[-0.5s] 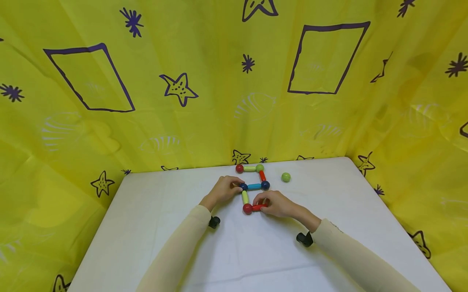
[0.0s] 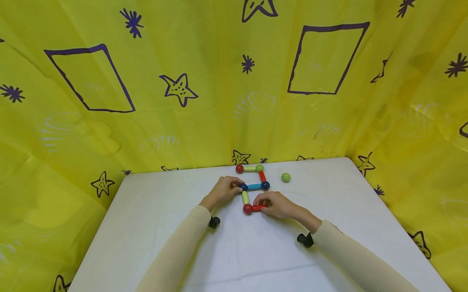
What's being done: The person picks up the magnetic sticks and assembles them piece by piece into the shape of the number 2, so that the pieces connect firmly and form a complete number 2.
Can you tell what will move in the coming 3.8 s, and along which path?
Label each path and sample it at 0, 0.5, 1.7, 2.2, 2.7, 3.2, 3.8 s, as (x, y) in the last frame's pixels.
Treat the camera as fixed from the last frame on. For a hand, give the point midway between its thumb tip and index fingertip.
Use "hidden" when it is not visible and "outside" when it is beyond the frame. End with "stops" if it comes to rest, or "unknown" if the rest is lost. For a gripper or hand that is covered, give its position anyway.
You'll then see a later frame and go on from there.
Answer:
right hand: (261, 209) (263, 201) (289, 175) (289, 171) (288, 174) stops

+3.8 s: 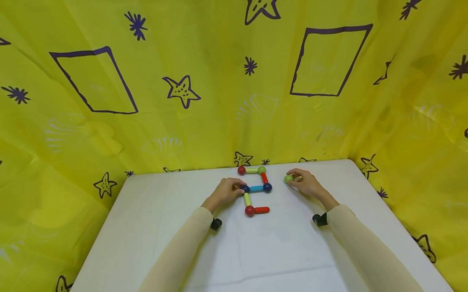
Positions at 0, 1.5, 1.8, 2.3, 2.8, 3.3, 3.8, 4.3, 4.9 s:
green magnetic ball: (288, 178) (281, 193) (277, 198) (274, 204) stops
left hand: (249, 189) (249, 189) (249, 189) (249, 189) (250, 185) (265, 199) (268, 210) stops
right hand: (291, 179) (284, 195) (280, 201) (278, 206) stops

